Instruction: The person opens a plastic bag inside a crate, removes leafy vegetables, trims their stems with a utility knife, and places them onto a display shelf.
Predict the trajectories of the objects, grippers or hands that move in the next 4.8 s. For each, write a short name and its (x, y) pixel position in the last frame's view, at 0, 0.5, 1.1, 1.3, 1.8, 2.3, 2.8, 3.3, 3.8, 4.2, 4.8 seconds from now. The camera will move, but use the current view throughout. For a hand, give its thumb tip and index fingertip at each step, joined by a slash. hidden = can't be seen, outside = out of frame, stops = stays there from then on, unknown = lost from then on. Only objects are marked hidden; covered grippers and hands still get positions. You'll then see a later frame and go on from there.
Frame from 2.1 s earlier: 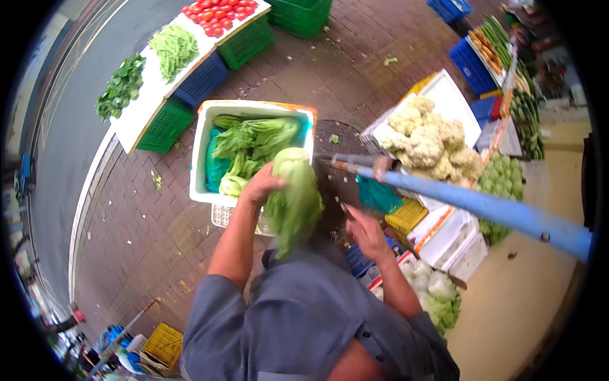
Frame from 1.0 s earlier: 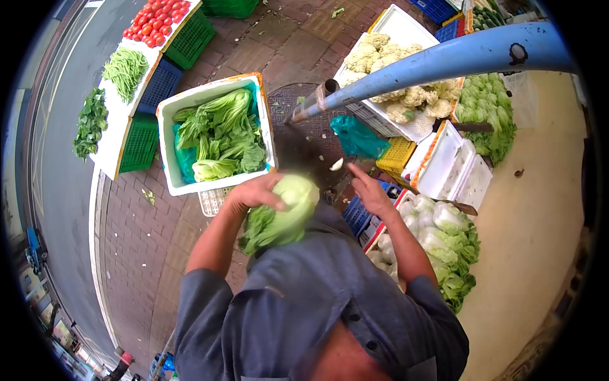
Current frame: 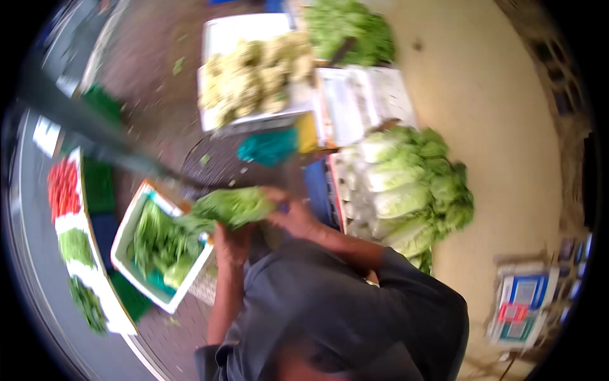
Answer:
blue utility knife: (283, 207) (384, 188) (443, 175) (430, 175) (436, 178) (438, 180) (432, 181) (447, 149) (339, 202) (274, 217) (160, 266)
large head of leafy greens: (231, 207) (361, 157) (459, 146) (437, 144) (434, 146) stops
head of leafy greens: (178, 271) (178, 271) (178, 271) (178, 271) (178, 271) (178, 271) (178, 271) (178, 271) (184, 262) (184, 254) (170, 263)
left hand: (215, 221)/(231, 202) (366, 168)/(361, 159) (485, 170)/(497, 147) (490, 166)/(501, 157) (491, 169)/(501, 160) (388, 137)/(390, 117) (265, 178)/(265, 170) (221, 222)/(223, 217) (163, 272)/(171, 282) (171, 264)/(171, 272) (164, 280)/(151, 264)
right hand: (269, 215)/(267, 200) (374, 191)/(371, 174) (457, 147)/(454, 157) (437, 143)/(435, 157) (443, 147)/(446, 161) (439, 151)/(440, 161) (433, 151)/(435, 162) (446, 123)/(447, 130) (312, 190)/(311, 179) (276, 227)/(273, 218) (163, 274)/(145, 260)

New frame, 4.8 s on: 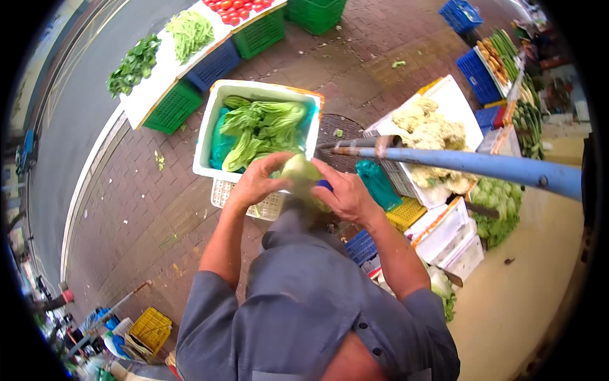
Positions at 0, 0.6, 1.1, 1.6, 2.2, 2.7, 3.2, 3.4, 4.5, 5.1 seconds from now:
blue utility knife: (324, 184) (350, 205) (366, 191) hidden hidden (426, 340) (416, 344) (436, 334) (382, 239) (385, 234)
head of leafy greens: (303, 178) (335, 214) (327, 220) (385, 250) (451, 275) (443, 339) (440, 327) hidden hidden hidden
head of leafy greens: (240, 152) (240, 152) (240, 152) (240, 152) hidden hidden hidden hidden (242, 154) (227, 148)
left hand: (290, 184)/(294, 158) (323, 210)/(337, 185) (315, 219)/(327, 193) (378, 267)/(403, 266) (441, 321)/(455, 322) (394, 233)/(395, 222) (355, 215)/(358, 212) (370, 213)/(364, 209) (224, 153)/(234, 159) (217, 146)/(213, 160)
right hand: (316, 191)/(316, 160) (341, 213)/(341, 181) (364, 204)/(364, 190) (394, 240)/(378, 242) (445, 300)/(446, 290) (444, 342)/(440, 342) (432, 339)/(434, 340) (457, 329)/(456, 328) (383, 240)/(384, 239) (374, 235)/(377, 232)

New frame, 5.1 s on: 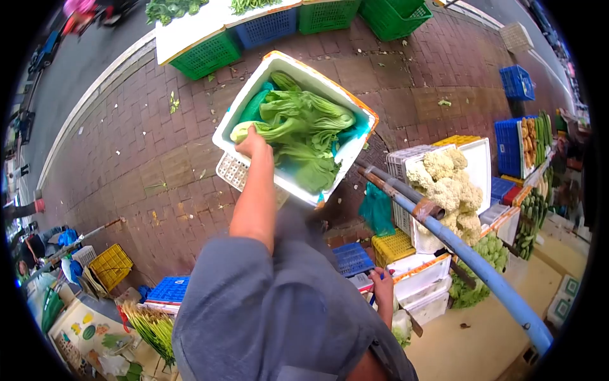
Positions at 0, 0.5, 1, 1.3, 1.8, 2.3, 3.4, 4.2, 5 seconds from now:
blue utility knife: (382, 275) (381, 254) (390, 271) (389, 267) (383, 279) (365, 286) (351, 268) (374, 243) (373, 252)
head of leafy greens: (261, 131) (324, 205) (372, 256) (372, 254) (343, 235) (308, 184) (265, 146) stops
head of leafy greens: (312, 164) (312, 164) (312, 164) (312, 164) (312, 164) (312, 164) (335, 145) (354, 225) (352, 236)
left hand: (251, 125)/(240, 137) (332, 219)/(333, 181) (367, 269)/(388, 244) (367, 268)/(387, 244) (341, 250)/(359, 224) (312, 198)/(318, 176) (341, 135)/(343, 112) (349, 236)/(363, 209) (348, 245)/(363, 222)
right hand: (373, 273)/(374, 269) (375, 257)/(383, 236) (381, 276)/(397, 251) (383, 272)/(394, 251) (391, 261)/(379, 262) (381, 266)/(371, 268) (351, 266)/(348, 263) (367, 247)/(379, 223) (367, 258)/(375, 235)

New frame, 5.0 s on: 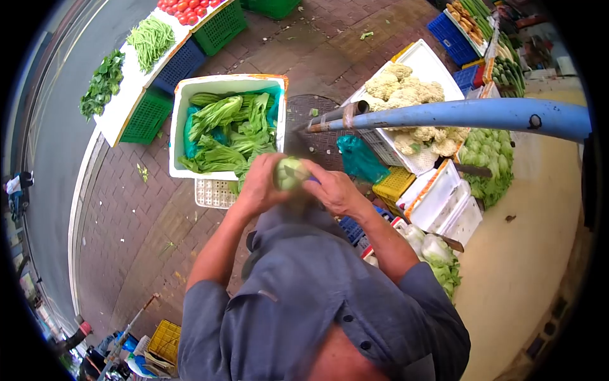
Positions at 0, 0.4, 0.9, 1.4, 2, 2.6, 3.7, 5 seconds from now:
blue utility knife: (312, 178) (329, 172) (313, 164) (307, 171) (321, 177) (339, 188) (462, 75) hidden
head of leafy greens: (290, 177) (285, 181) (286, 183) (279, 184) (251, 170) (236, 151) (206, 146) (206, 146)
head of leafy greens: (218, 113) (218, 113) (218, 113) (218, 113) (218, 113) (218, 113) (218, 91) (240, 175)
small green leaf: hidden hidden hidden hidden (307, 192) (307, 192) (426, 12) hidden
left hand: (289, 186)/(285, 157) (287, 189)/(282, 158) (295, 185)/(288, 160) (290, 188)/(280, 164) (264, 179)/(255, 161) (245, 133)/(238, 126) (223, 102)/(208, 88) (239, 193)/(231, 158)
right hand: (307, 186)/(305, 162) (331, 176)/(325, 171) (301, 171)/(308, 161) (299, 176)/(301, 166) (316, 183)/(316, 174) (327, 191)/(330, 184) (474, 62)/(469, 58) (262, 171)/(259, 150)

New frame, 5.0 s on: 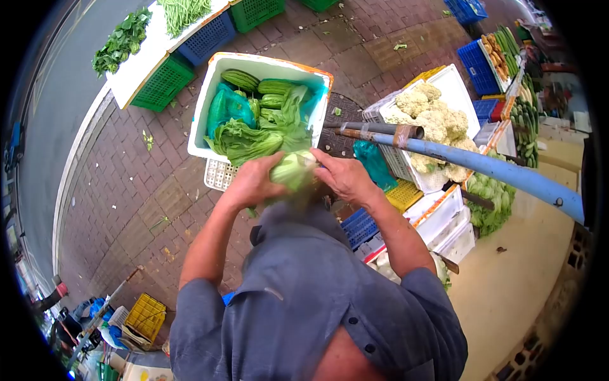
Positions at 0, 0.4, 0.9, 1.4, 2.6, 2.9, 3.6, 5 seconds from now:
blue utility knife: hidden (345, 173) (354, 230) (357, 233) (356, 240) (356, 238) (346, 140) (325, 191)
head of leafy greens: (292, 174) (278, 174) (226, 122) (228, 114) stops
large head of leafy greens: (292, 129) (292, 129) (292, 129) (292, 129) (294, 145) (295, 143) (287, 139) (280, 142)
left hand: (288, 193)/(282, 153) (270, 189)/(271, 154) (244, 131)/(246, 116) (296, 127)/(285, 134) (294, 146)/(288, 148) (286, 146)/(287, 144) (270, 134)/(286, 125) (234, 152)/(264, 129)
right hand: (316, 174)/(314, 151) (346, 173)/(341, 174) (347, 209)/(344, 219) (354, 212)/(351, 219) (353, 219)/(354, 222) (351, 220)/(350, 222) (346, 148)/(339, 132) (318, 152)/(319, 161)

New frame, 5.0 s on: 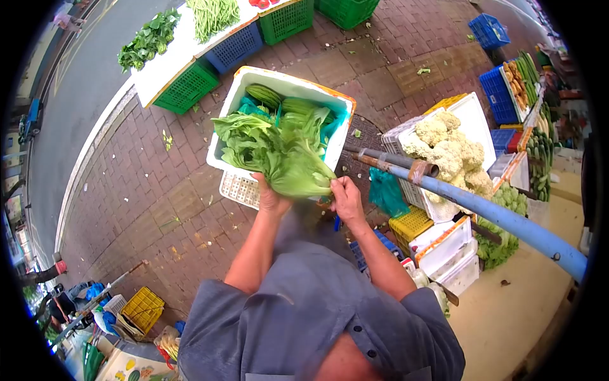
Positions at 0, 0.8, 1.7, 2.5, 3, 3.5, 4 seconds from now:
blue utility knife: (337, 219) (347, 217) (524, 159) (448, 177) (359, 194) (347, 192) (338, 184)
large head of leafy greens: (299, 171) (292, 173) (290, 172) (323, 166) (318, 175) (315, 178) (309, 182)
left hand: (253, 175)/(284, 153) (267, 167)/(285, 156) (261, 167)/(282, 155) (295, 152)/(318, 145) (298, 162)/(321, 154) (300, 168)/(318, 163) (297, 174)/(313, 170)
right hand: (335, 181)/(335, 189) (355, 181)/(349, 186) (532, 138)/(532, 142) (370, 227)/(370, 225) (349, 197)/(361, 170) (336, 195)/(351, 165) (339, 194)/(341, 171)

